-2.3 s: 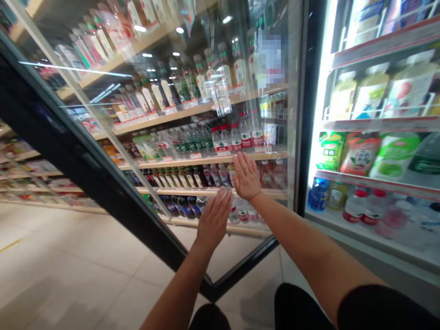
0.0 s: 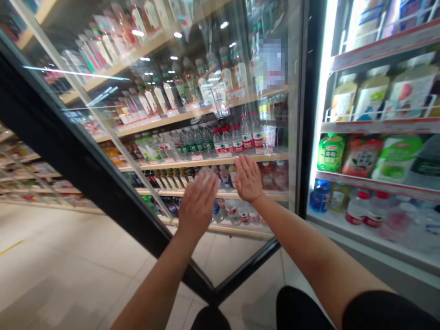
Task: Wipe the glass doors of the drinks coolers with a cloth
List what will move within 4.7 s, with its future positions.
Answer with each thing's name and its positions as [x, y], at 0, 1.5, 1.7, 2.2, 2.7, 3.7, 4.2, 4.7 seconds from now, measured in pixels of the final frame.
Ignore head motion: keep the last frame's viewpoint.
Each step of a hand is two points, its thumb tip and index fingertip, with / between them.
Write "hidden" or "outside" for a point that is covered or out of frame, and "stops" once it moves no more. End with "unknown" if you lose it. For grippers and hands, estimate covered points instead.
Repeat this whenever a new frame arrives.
small beige patterned cloth: [207, 178] [246, 186] [227, 185] [258, 175] [261, 172] [269, 160] [249, 148] [267, 146]
left hand: [210, 196]/[222, 181] [215, 204]/[211, 188] [214, 204]/[209, 189] [214, 204]/[209, 188] [214, 205]/[210, 189] [215, 207]/[211, 191] stops
right hand: [237, 177]/[234, 159] [247, 196]/[247, 178] [228, 193]/[229, 174] [254, 182]/[260, 164] [260, 180]/[265, 160] [268, 161]/[275, 144] [249, 155]/[249, 131] [265, 150]/[271, 130]

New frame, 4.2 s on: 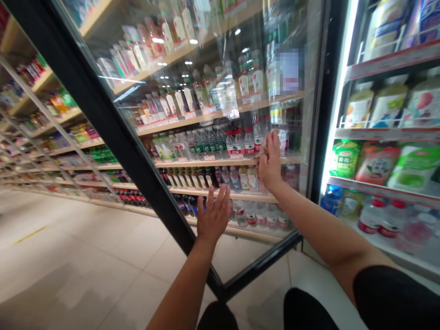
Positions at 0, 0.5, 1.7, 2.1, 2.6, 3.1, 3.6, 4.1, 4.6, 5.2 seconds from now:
small beige patterned cloth: [265, 149] [281, 149] [259, 168] [269, 168] [280, 171] [292, 144] [289, 121] [278, 124] [257, 124] [245, 163]
left hand: [230, 204]/[229, 188] [231, 205]/[229, 189] [232, 204]/[227, 189] [231, 203]/[225, 188] [230, 202]/[225, 187] [229, 203]/[225, 187] [231, 204]/[226, 189] [231, 205]/[227, 190] [230, 205]/[225, 191] [232, 209]/[225, 197]
right hand: [264, 157]/[266, 134] [280, 152]/[286, 134] [260, 176]/[260, 156] [269, 172]/[272, 153] [280, 174]/[287, 158] [288, 146]/[295, 129] [287, 122]/[294, 106] [272, 133]/[279, 113] [253, 135]/[256, 110] [245, 175]/[240, 157]

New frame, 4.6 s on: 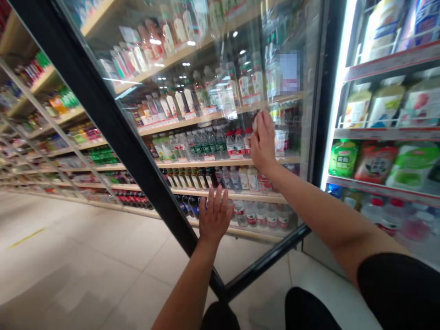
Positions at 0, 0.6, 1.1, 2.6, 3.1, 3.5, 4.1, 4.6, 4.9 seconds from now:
small beige patterned cloth: [258, 124] [246, 163] [261, 165] hidden [282, 118] [231, 133] [232, 107] [265, 134] [260, 139]
right hand: [254, 135]/[257, 111] [246, 174]/[242, 157] [260, 175]/[259, 157] unknown

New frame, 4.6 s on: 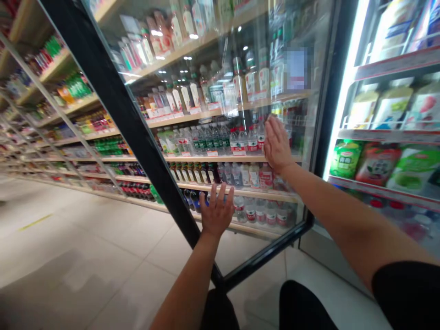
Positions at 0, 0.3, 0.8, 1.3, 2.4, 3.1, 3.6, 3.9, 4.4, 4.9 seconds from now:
small beige patterned cloth: [269, 131] [263, 136] [286, 132] [283, 123] [289, 126] [252, 131] [292, 120] [218, 149] [300, 120] [224, 119]
left hand: [231, 201]/[233, 188] [231, 200]/[234, 188] [231, 200]/[232, 189] [230, 201]/[233, 189] [230, 201]/[233, 188] [230, 201]/[233, 189] [232, 198]/[235, 185] [232, 199]/[235, 185] [231, 199]/[234, 186] [231, 196]/[226, 183]
right hand: [267, 142]/[265, 122] [260, 140]/[269, 118] [289, 129]/[295, 115] [281, 126]/[286, 110] [286, 137]/[285, 121] [255, 147]/[247, 130] [288, 118]/[290, 103] [231, 160]/[212, 147] [307, 113]/[309, 102] [222, 136]/[213, 116]

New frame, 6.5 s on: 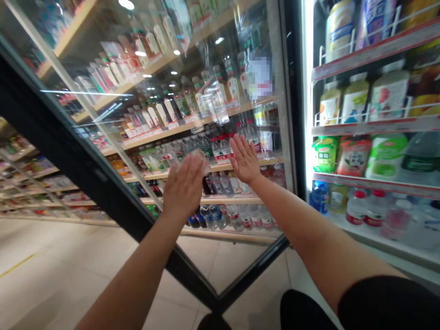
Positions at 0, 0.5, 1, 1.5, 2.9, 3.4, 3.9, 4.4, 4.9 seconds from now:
small beige patterned cloth: [199, 161] [188, 160] [201, 164] [194, 164] [209, 146] [229, 156] [210, 171] [250, 168] [229, 169]
left hand: [197, 177]/[205, 158] [193, 178]/[196, 158] [200, 181]/[208, 163] [193, 179]/[201, 161] [215, 164]/[216, 145] [232, 176]/[228, 154] [202, 185]/[196, 164] stops
right hand: [231, 158]/[229, 139] [230, 158]/[228, 139] [231, 157]/[229, 139] [233, 157]/[229, 140] [233, 158]/[230, 140] [231, 162]/[227, 146] [220, 172]/[218, 152] [251, 169]/[255, 152] [226, 169]/[224, 151]

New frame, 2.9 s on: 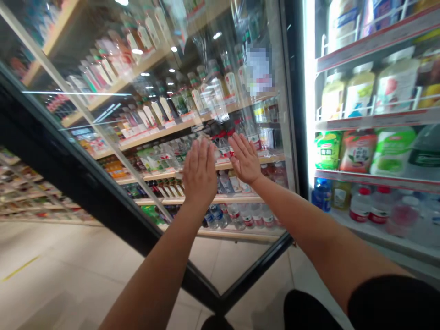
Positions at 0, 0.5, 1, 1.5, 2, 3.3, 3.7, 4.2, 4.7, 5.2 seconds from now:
small beige patterned cloth: [206, 145] [227, 156] [208, 172] [250, 168] [228, 169] [226, 139] [270, 138] [213, 140] [264, 136] [218, 153]
left hand: [213, 164]/[213, 144] [232, 177]/[226, 153] [200, 186]/[192, 165] stops
right hand: [232, 158]/[228, 138] [230, 161]/[225, 144] [218, 173]/[216, 152] [251, 168]/[255, 150] [225, 169]/[222, 150] [230, 146]/[225, 127] [265, 140]/[273, 126] [217, 147]/[211, 126] [260, 137]/[268, 122] [219, 163]/[210, 142]

